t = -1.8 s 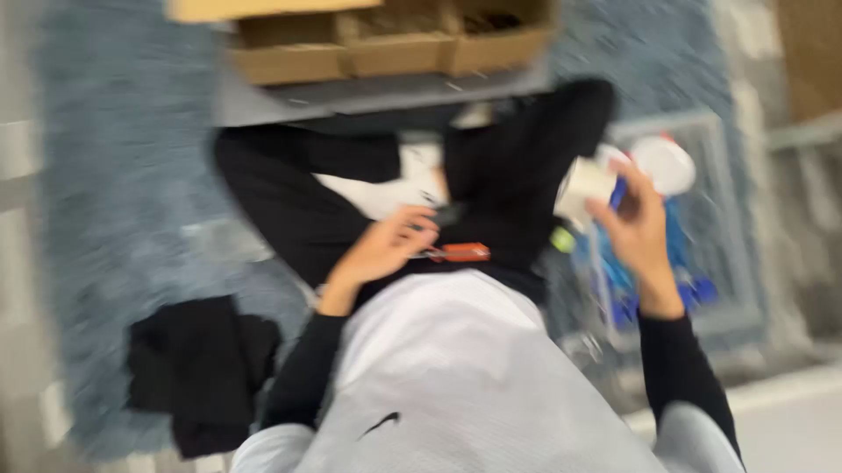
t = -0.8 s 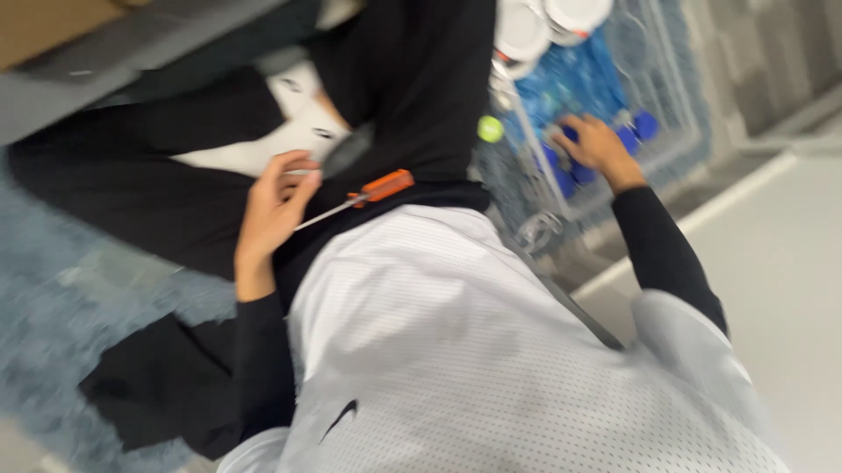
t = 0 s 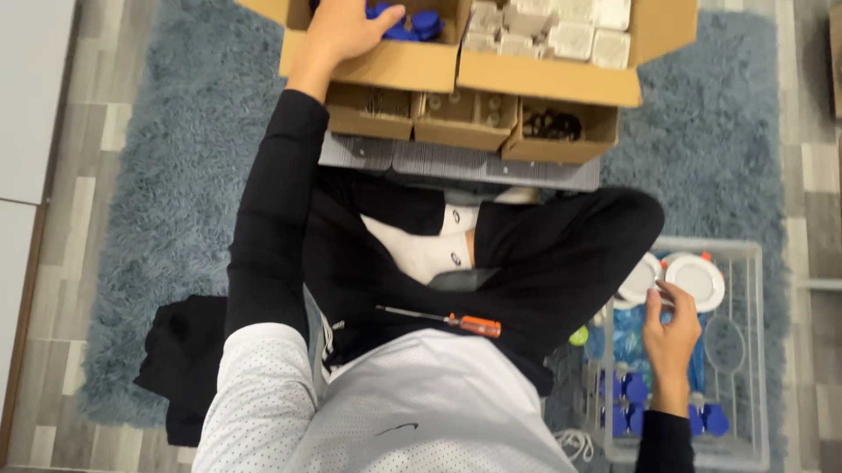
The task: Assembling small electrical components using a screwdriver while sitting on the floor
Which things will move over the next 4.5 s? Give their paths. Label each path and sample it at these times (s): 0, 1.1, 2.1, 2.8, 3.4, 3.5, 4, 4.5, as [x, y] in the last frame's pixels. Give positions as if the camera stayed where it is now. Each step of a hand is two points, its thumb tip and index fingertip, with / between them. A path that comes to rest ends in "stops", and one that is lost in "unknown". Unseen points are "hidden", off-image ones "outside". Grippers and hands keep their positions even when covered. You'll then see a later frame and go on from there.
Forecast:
blue socket cover with black core: hidden outside [421, 169] [424, 157] [429, 155] [429, 157] [435, 157] [435, 128]
black rubber gasket: hidden hidden hidden hidden [534, 125] [529, 126] [525, 146] [455, 175]
left hand: [396, 10]/outside [426, 25]/outside [414, 162]/[434, 150] [429, 189]/[435, 143] [441, 185]/[438, 141] [441, 187]/[436, 143] [445, 187]/[437, 146] [445, 180]/[448, 163]
right hand: [652, 293]/[660, 283] [613, 188]/[618, 180] [510, 113]/[527, 118] [537, 135]/[536, 117] [538, 127]/[533, 119] [538, 129]/[532, 121] [534, 152]/[534, 146] [475, 178]/[475, 172]

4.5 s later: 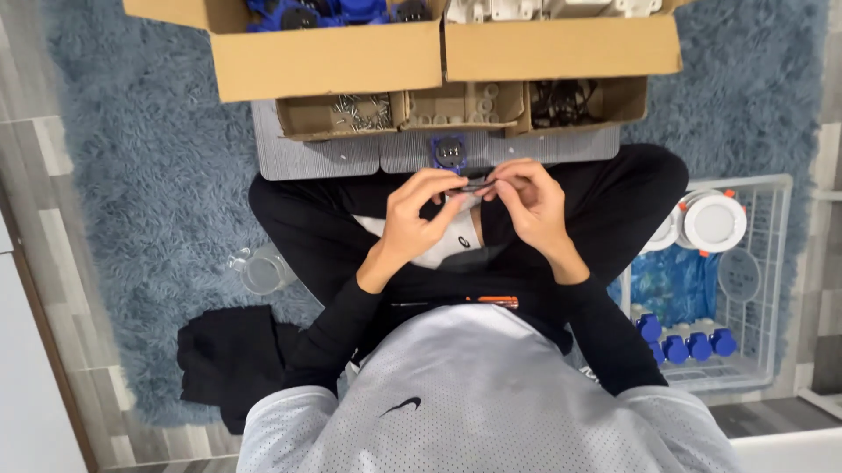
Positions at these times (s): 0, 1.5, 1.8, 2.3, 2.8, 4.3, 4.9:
blue socket cover with black core: [449, 151] [449, 151] [450, 158] [453, 174] [452, 178] [444, 169] [444, 167]
black rubber gasket: [475, 185] [450, 161] [450, 158] [453, 173] [453, 175] [446, 170] [448, 167]
left hand: [466, 197]/[466, 179] [437, 173]/[441, 174] [437, 170]/[440, 169] [439, 181]/[442, 182] [439, 185]/[440, 185] [455, 190]/[426, 152] [457, 187]/[428, 151]
right hand: [497, 180]/[497, 174] [468, 168]/[464, 166] [467, 163]/[461, 160] [467, 177]/[463, 175] [470, 181]/[463, 180] [465, 180]/[461, 176] [464, 178]/[462, 174]

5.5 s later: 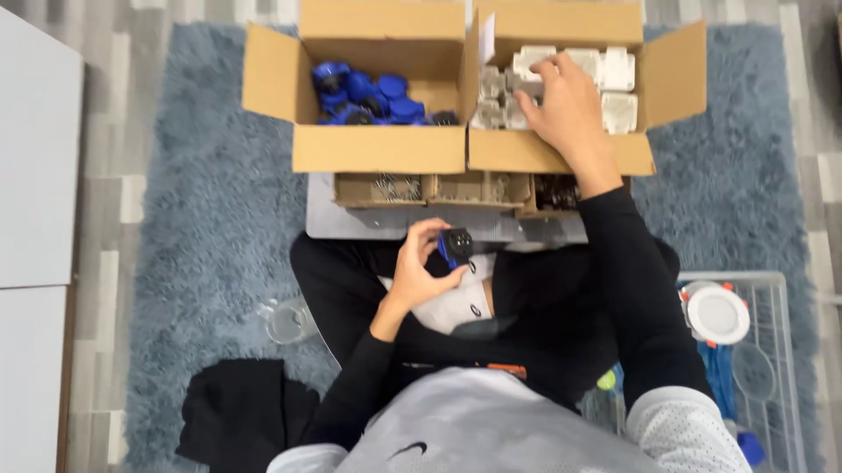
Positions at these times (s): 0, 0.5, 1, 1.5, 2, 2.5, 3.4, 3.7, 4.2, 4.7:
blue socket cover with black core: [455, 246] [438, 244] [436, 245] [461, 268] [465, 269] [466, 271] [436, 258] [419, 255] [420, 267] [410, 259]
white plastic socket housing: [533, 64] [530, 87] [523, 274] [484, 269] [484, 273] [484, 276] [457, 259] [436, 244] [435, 253] [425, 247]
left hand: [462, 272]/[441, 226] [444, 269]/[427, 222] [447, 270]/[431, 217] [472, 295]/[462, 242] [472, 295]/[469, 247] [473, 297]/[471, 250] [454, 266]/[444, 214] [433, 259]/[421, 219] [431, 266]/[424, 228] [412, 258]/[407, 230]
right hand: [522, 92]/[537, 70] [537, 100]/[540, 93] [536, 258]/[524, 250] [457, 299]/[476, 239] [460, 298]/[469, 242] [460, 296]/[469, 246] [440, 281]/[443, 231] [453, 208]/[466, 187] [459, 182]/[477, 187] [486, 197]/[478, 177]

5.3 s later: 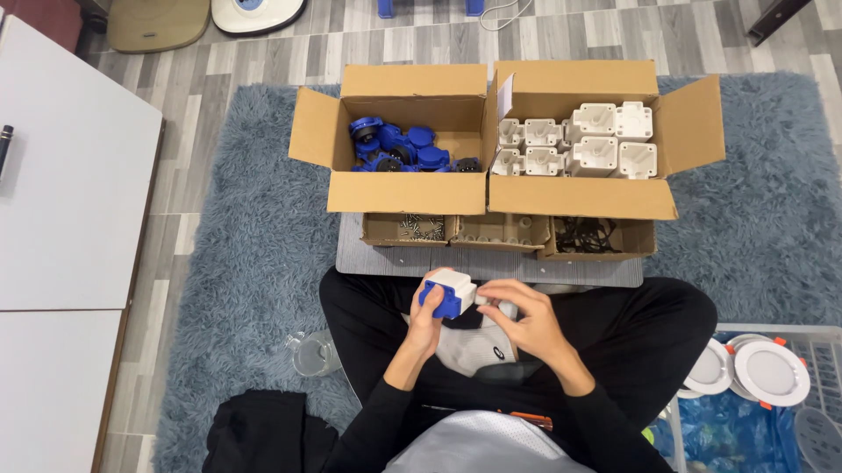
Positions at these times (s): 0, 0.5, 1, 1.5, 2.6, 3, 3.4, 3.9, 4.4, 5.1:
blue socket cover with black core: [441, 300] [446, 297] [458, 303] [480, 321] [459, 289] [468, 282] [468, 282] [467, 278] [469, 276] [471, 273]
white plastic socket housing: [455, 288] [458, 285] [461, 282] [479, 299] [467, 280] [476, 280] [475, 281] stops
small white cable gland: [480, 301] [479, 293] [483, 288] hidden [482, 278] [493, 277] [491, 277] hidden hidden hidden
orange-handled screwdriver: [508, 414] [508, 414] [508, 414] [508, 414] [508, 414] [478, 426] [428, 379] [491, 261] [437, 232] [500, 228]
left hand: [437, 286]/[446, 270] [448, 284]/[452, 267] [477, 303]/[461, 271] [501, 331]/[476, 278] [473, 303]/[463, 267] [485, 302]/[468, 265] [484, 301]/[467, 264] [483, 293]/[462, 259] [492, 298]/[465, 259] [428, 236]/[414, 215]
right hand: [480, 308]/[477, 295] [481, 303]/[475, 297] [485, 296]/[485, 292] [498, 281]/[476, 299] [518, 416]/[506, 413] [525, 424]/[511, 417] [522, 373]/[512, 357] [537, 275]/[568, 249] [459, 245]/[467, 232] [547, 224]/[571, 210]

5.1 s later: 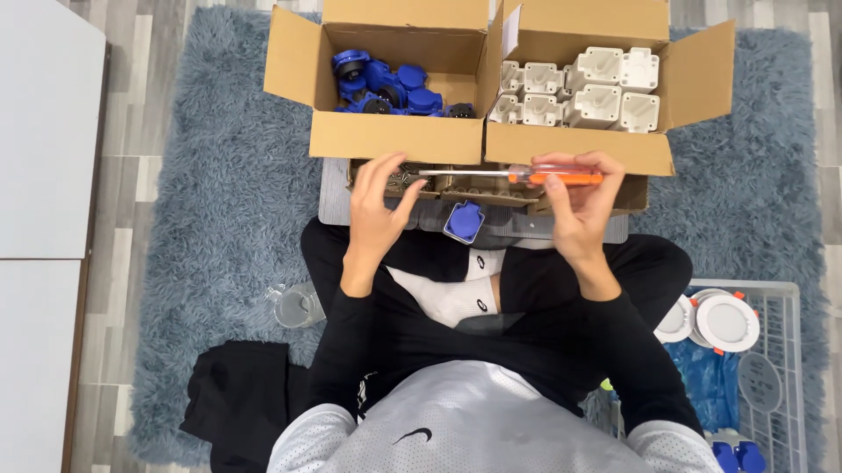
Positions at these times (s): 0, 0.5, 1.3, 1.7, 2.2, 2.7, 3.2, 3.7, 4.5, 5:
orange-handled screwdriver: [518, 175] [537, 179] [554, 181] [551, 179] [552, 173] [541, 174] [526, 177] [499, 183] [494, 191] [494, 200]
small metal screw: [412, 175] [422, 177] [449, 212] [457, 217] [479, 206] [482, 204] [479, 211] hidden hidden hidden
left hand: [421, 180]/[407, 156] [426, 178]/[423, 170] [454, 215]/[447, 213] [462, 220]/[455, 217] [471, 229]/[459, 207] [476, 247]/[463, 206] stops
right hand: [551, 171]/[580, 157] [569, 174]/[597, 159] [576, 178]/[627, 131] [581, 173]/[639, 115] [573, 170]/[622, 117] [563, 173]/[599, 124] [542, 179]/[571, 129] [502, 188]/[503, 142] [504, 190]/[490, 139] [504, 195]/[479, 139]

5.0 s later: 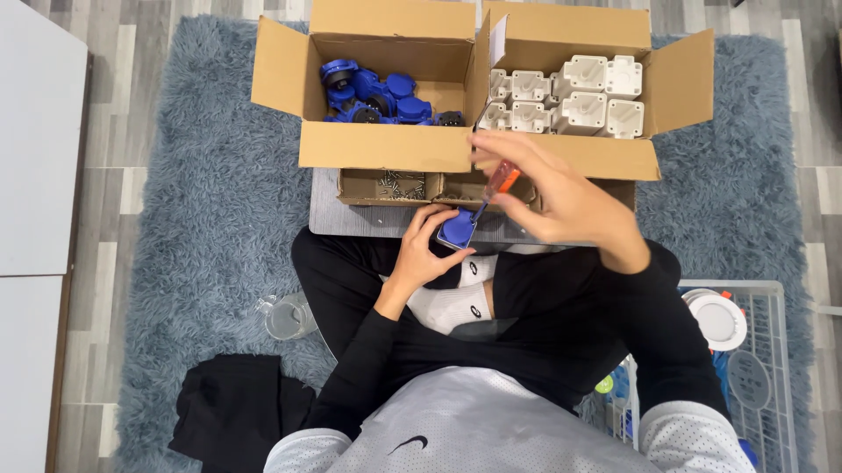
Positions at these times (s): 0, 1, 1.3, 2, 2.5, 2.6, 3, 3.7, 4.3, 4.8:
right hand: [499, 195]/[473, 140] [503, 208]/[478, 163] [479, 195]/[482, 150] [491, 202]/[480, 154] [468, 200]/[471, 147] [500, 208]/[472, 150] [486, 202]/[475, 164] [505, 208]/[472, 167] [483, 205]/[468, 157] [481, 197]/[478, 156]

